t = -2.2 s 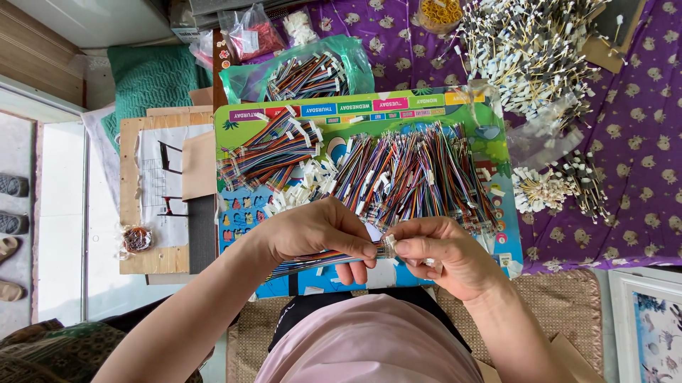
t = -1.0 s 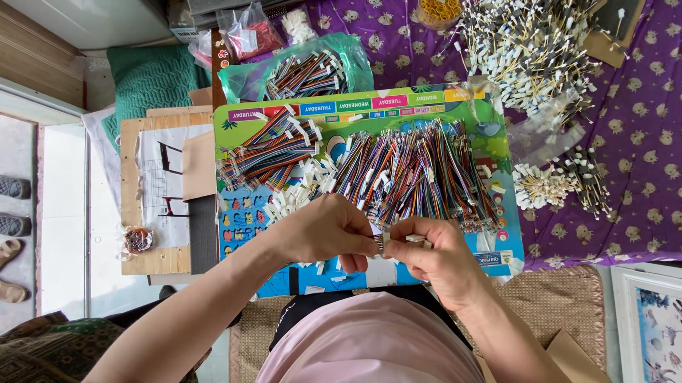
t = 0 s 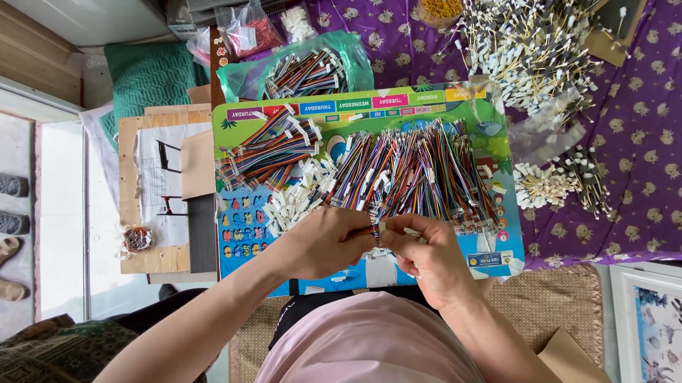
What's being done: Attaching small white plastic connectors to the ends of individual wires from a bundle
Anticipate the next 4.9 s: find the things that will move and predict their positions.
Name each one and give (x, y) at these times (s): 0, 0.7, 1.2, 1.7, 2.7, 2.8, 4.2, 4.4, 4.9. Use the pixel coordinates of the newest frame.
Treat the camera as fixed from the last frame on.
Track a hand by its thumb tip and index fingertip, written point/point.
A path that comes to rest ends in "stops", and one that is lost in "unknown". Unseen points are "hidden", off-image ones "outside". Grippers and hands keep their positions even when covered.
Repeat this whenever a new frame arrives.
multicolored wire strip: (364, 231) (259, 157) hidden hidden hidden hidden hidden hidden hidden
multicolored wire strip: hidden hidden hidden (353, 184) (345, 189) (350, 192) (345, 260) stops
handful of small white connectors: (413, 234) (436, 240) (411, 254) (382, 243) (387, 261) (389, 259) (407, 237) stops
left hand: (372, 235)/(361, 255) (308, 170)/(313, 171) (330, 201)/(323, 198) (353, 227)/(364, 207) (363, 203)/(364, 216) (365, 204)/(364, 219) (380, 229)/(378, 239) (378, 233)/(376, 240) (376, 235)/(374, 245)
right hand: (382, 236)/(380, 231) (433, 195)/(409, 213) (392, 215)/(377, 221) (363, 216)/(356, 222) (356, 242)/(361, 250) (361, 247)/(364, 253) (387, 207)/(378, 219) (374, 203)/(369, 222) (379, 203)/(378, 226)

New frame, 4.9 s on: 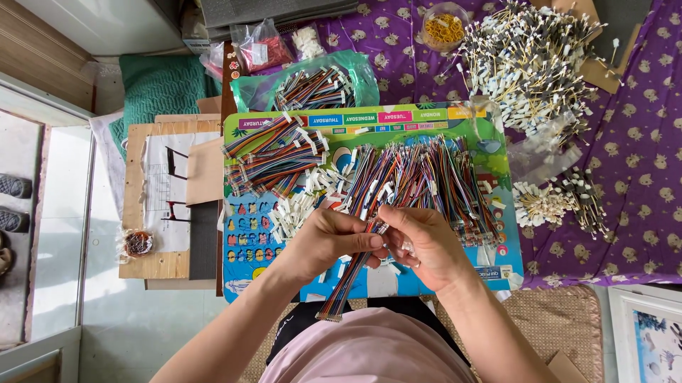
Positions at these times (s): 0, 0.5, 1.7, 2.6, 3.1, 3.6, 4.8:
multicolored wire strip: (351, 269) (348, 270) (350, 274) (350, 278) (336, 262) (351, 275) (335, 244)
handful of small white connectors: (407, 248) (407, 253) (406, 254) (394, 258) (398, 245) (404, 249) (390, 207)
left hand: (383, 242)/(381, 250) (379, 244)/(378, 253) (383, 244)/(377, 254) (387, 249)/(386, 256) (367, 229)/(372, 239) (389, 255)/(390, 263) (360, 216)/(363, 225)
right hand: (386, 212)/(384, 235) (385, 215)/(389, 244) (388, 222)/(382, 235) (372, 220)/(365, 232) (398, 223)/(371, 210) (386, 225)/(376, 213) (387, 182)/(370, 186)

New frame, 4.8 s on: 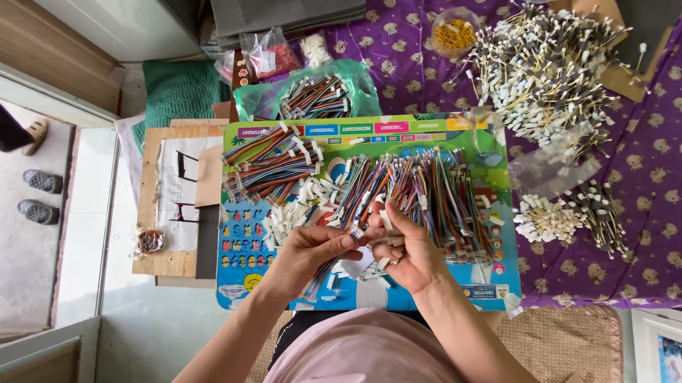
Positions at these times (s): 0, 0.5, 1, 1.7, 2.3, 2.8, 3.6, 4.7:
multicolored wire strip: (329, 266) (354, 267) (338, 254) (337, 264) (338, 264) (339, 259) (333, 266) (314, 277)
handful of small white connectors: (390, 229) (386, 228) (389, 250) (390, 242) (396, 245) (400, 252) (398, 252) (404, 266)
left hand: (356, 239)/(359, 248) (380, 265)/(380, 271) (363, 237)/(366, 247) (358, 257)/(364, 260) (360, 254)/(367, 255) (355, 249)/(364, 250) (353, 255)/(360, 266) (348, 257)/(350, 265)
right hand: (388, 203)/(371, 207) (386, 197)/(372, 200) (373, 225)/(367, 219) (369, 242)/(361, 237) (373, 246)/(365, 231) (372, 247)/(364, 240) (368, 252)/(364, 245) (376, 258)/(363, 245)

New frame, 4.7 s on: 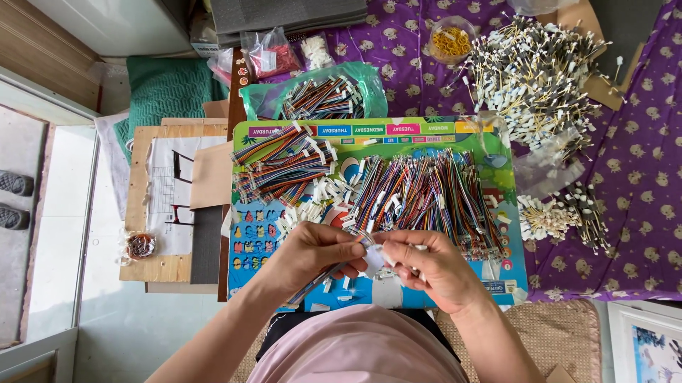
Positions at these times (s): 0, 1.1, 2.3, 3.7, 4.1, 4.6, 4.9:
multicolored wire strip: (328, 271) (319, 279) (314, 277) (315, 275) (315, 278) (319, 281) (347, 278)
handful of small white connectors: (417, 257) (415, 260) (414, 263) (414, 269) (413, 261) (409, 267) (408, 268)
small white plastic connector: (378, 247) (380, 258) (378, 259) (378, 262) (380, 265) (379, 271) (379, 273)
left hand: (364, 250)/(365, 257) (369, 272)/(370, 275) (365, 271)/(368, 275) (366, 274)/(369, 278) (367, 273)/(362, 284) (367, 278)/(362, 289) (367, 281)/(360, 293)
right hand: (389, 250)/(374, 238) (389, 259)/(378, 252) (387, 260)/(375, 251) (386, 268)/(375, 256) (381, 269)/(382, 262) (380, 276)/(379, 269) (380, 279)/(382, 270)

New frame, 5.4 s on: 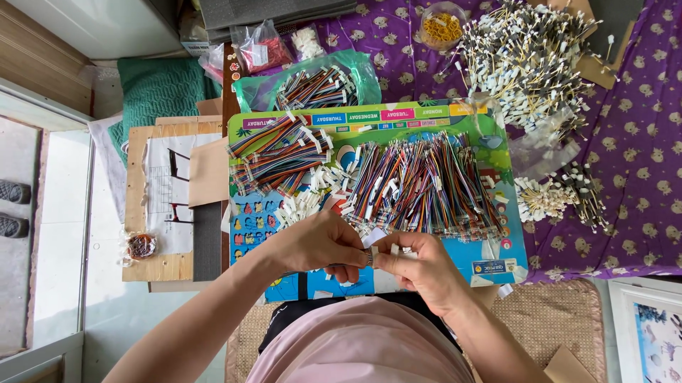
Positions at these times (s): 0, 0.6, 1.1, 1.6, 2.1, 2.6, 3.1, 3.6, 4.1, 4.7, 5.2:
multicolored wire strip: (357, 259) (362, 249) (356, 243) (270, 157) hidden hidden hidden hidden hidden hidden hidden
multicolored wire strip: hidden hidden hidden hidden hidden (371, 188) (356, 203) (361, 197) (339, 212) (340, 214) (338, 234)
handful of small white connectors: (403, 251) (399, 246) (396, 241) (447, 229) (434, 241) (387, 246) hidden hidden hidden (395, 253) (397, 244)
small white plastic connector: (374, 255) (373, 248) (370, 242) hidden hidden hidden hidden hidden hidden hidden hidden
left hand: (367, 261)/(362, 272) (365, 251)/(351, 271) (362, 247)/(351, 262) (321, 156)/(319, 137) (353, 219)/(352, 215) (360, 220)/(356, 211) (331, 216)/(329, 223) (357, 243)/(367, 246) (353, 209)/(361, 208) (325, 174)/(340, 172) (359, 192)/(365, 201)
right hand: (372, 260)/(375, 257) (372, 257)/(374, 249) (371, 248)/(370, 240) (440, 194)/(425, 204) (422, 205)/(402, 219) (372, 221)/(369, 231) (354, 229)/(347, 237) (362, 251)/(361, 257) (361, 254)/(357, 257) (362, 262)/(380, 276) (380, 222)/(383, 246)

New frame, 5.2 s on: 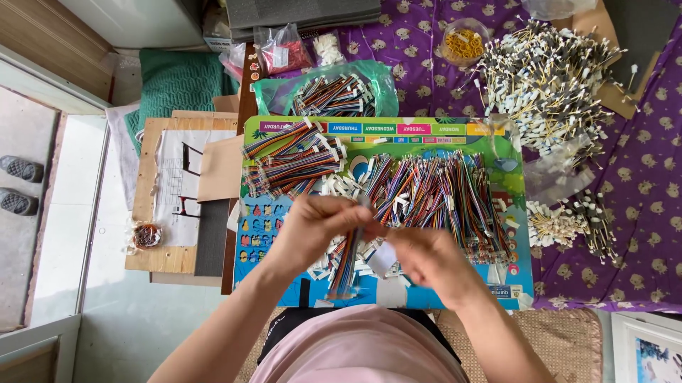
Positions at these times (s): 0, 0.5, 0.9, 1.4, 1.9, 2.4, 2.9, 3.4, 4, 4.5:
multicolored wire strip: (350, 249) (352, 272) (346, 269) (331, 266) (330, 278) (319, 269) (320, 267) (317, 268) (321, 270) (360, 251)
handful of small white connectors: (407, 263) (411, 254) (411, 255) (411, 257) (402, 250) (418, 271) (417, 272) (412, 257) stops
left hand: (374, 209)/(379, 218) (394, 242)/(389, 256) (387, 243)/(388, 252) (373, 241)/(377, 251) (379, 267)/(380, 273) (369, 264)/(371, 269) (368, 266)/(369, 271) (368, 272)/(372, 272) (370, 267)/(369, 274) (368, 256)/(368, 269)
right hand: (391, 239)/(393, 263) (388, 224)/(384, 236) (379, 225)/(373, 228) (398, 238)/(384, 226) (382, 250)/(372, 228) (389, 251)/(376, 247) (385, 257)/(375, 251) (380, 259)/(373, 253) (375, 259)/(375, 255) (375, 255)/(374, 250)

